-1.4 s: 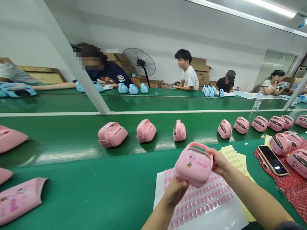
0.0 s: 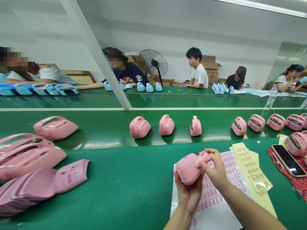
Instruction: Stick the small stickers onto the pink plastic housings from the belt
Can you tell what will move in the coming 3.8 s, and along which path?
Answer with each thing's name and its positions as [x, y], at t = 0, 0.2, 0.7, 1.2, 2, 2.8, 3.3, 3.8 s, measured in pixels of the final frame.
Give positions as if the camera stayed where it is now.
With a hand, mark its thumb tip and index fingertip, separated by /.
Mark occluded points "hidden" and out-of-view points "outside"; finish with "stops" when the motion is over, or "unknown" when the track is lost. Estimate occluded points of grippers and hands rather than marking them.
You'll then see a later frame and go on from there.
left hand: [175, 170]/[194, 158] [176, 171]/[195, 160] [181, 169]/[197, 161] [180, 171]/[196, 160] [180, 173]/[194, 164] [181, 173]/[193, 163] [180, 173]/[193, 162] [178, 170]/[186, 158]
right hand: [200, 162]/[202, 167] [201, 165]/[202, 165] [202, 160]/[201, 158] [201, 169]/[200, 162] [201, 170]/[201, 164] [202, 171]/[201, 164] [202, 170]/[201, 163] [211, 160]/[208, 153]

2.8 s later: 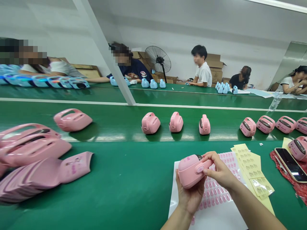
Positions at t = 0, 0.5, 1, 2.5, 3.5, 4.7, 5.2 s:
pink plastic housing with handle: [192, 171] [192, 170] [190, 168] [210, 174] [194, 167] [203, 171] [201, 171]
left hand: [181, 171]/[194, 161] [180, 171]/[194, 161] [178, 168]/[187, 156] [212, 188]/[209, 162] [191, 165]/[190, 155] [196, 167]/[191, 156] [194, 166]/[190, 156]
right hand: [202, 171]/[202, 163] [202, 170]/[201, 162] [212, 160]/[209, 152] [214, 172]/[210, 166] [249, 147]/[247, 147] [209, 169]/[212, 170] [209, 169]/[210, 170]

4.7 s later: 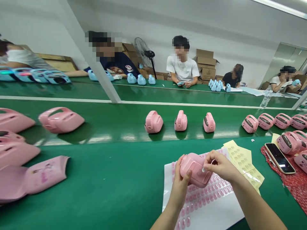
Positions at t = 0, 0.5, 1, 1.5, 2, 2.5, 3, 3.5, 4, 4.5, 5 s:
pink plastic housing with handle: [196, 170] [194, 170] [194, 169] [188, 168] [191, 163] [196, 162] [233, 125] [240, 121] stops
pink plastic housing with handle: [209, 123] [209, 123] [209, 123] [209, 123] [209, 123] [209, 123] [209, 123] [209, 123] [198, 149] [190, 166] [183, 163]
left hand: [189, 166]/[184, 155] [187, 165]/[182, 156] [186, 165]/[182, 156] [171, 164]/[180, 155] [178, 162]/[185, 155] [185, 164]/[190, 162] [207, 178]/[209, 177] unknown
right hand: [202, 167]/[205, 168] [202, 167]/[204, 168] [202, 165]/[204, 168] [211, 151]/[210, 146] [202, 153]/[204, 146] [211, 156]/[214, 137] [242, 124]/[247, 118] [222, 118]/[229, 112] unknown

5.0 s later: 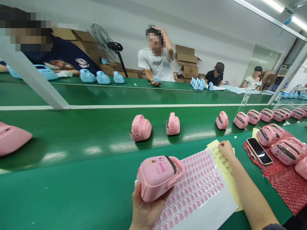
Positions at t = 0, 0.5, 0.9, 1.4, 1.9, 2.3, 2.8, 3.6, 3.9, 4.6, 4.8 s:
pink plastic housing with handle: [159, 177] [165, 180] [169, 180] [171, 181] [171, 182] [171, 183] [172, 183] [175, 183] [170, 184] [150, 179] [150, 180]
left hand: [143, 179]/[151, 166] [150, 175]/[159, 164] [161, 176]/[163, 166] [159, 176]/[163, 166] [163, 177]/[164, 166] [165, 177]/[165, 166] [166, 176]/[167, 165] [168, 181]/[164, 167] [162, 178]/[163, 168] [129, 182]/[148, 167] [129, 184]/[151, 165]
right hand: [220, 146]/[219, 147] [219, 146]/[219, 148] [219, 146]/[218, 148] [218, 145]/[218, 147] [219, 145]/[219, 147] [217, 146]/[217, 148] [212, 146]/[214, 148] [183, 177]/[185, 177] [187, 173]/[186, 173] [204, 153]/[200, 153] [206, 152]/[202, 155]

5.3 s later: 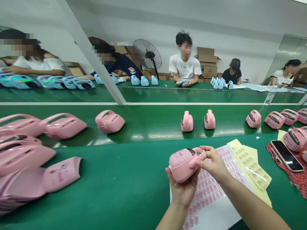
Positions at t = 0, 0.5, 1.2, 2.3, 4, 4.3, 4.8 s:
pink plastic housing with handle: [185, 164] [185, 165] [185, 164] [212, 171] [237, 115] [241, 118] [241, 118]
pink plastic housing with handle: [210, 120] [210, 120] [210, 120] [210, 120] [210, 120] [220, 118] [193, 167]
left hand: [170, 167]/[187, 152] [173, 166]/[188, 152] [174, 164]/[185, 154] [213, 185]/[207, 160] unknown
right hand: [193, 164]/[198, 165] [195, 163]/[198, 166] [222, 147]/[219, 146] [212, 169]/[214, 171] [227, 116]/[228, 113] [221, 120]/[224, 121] [213, 149]/[211, 152]

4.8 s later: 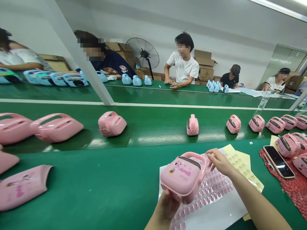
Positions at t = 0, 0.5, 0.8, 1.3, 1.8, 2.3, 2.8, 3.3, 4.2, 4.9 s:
pink plastic housing with handle: [183, 177] [178, 171] [178, 174] [178, 175] [177, 179] [195, 180] [199, 180] [197, 178] [191, 182] [190, 177]
left hand: [161, 188]/[175, 163] [157, 178]/[182, 160] [158, 178]/[184, 162] [162, 178]/[184, 161] [164, 180]/[177, 164] [199, 193]/[182, 164] [200, 190]/[196, 168] [201, 190]/[194, 167] [182, 184]/[182, 164] [177, 170]/[183, 162]
right hand: [206, 156]/[204, 159] [208, 155]/[210, 158] [191, 165]/[194, 169] [191, 166]/[193, 172] [211, 152]/[208, 147] [210, 153]/[212, 155] [200, 174]/[202, 177] [203, 174]/[197, 175] [230, 151]/[228, 154] [229, 152]/[228, 154]

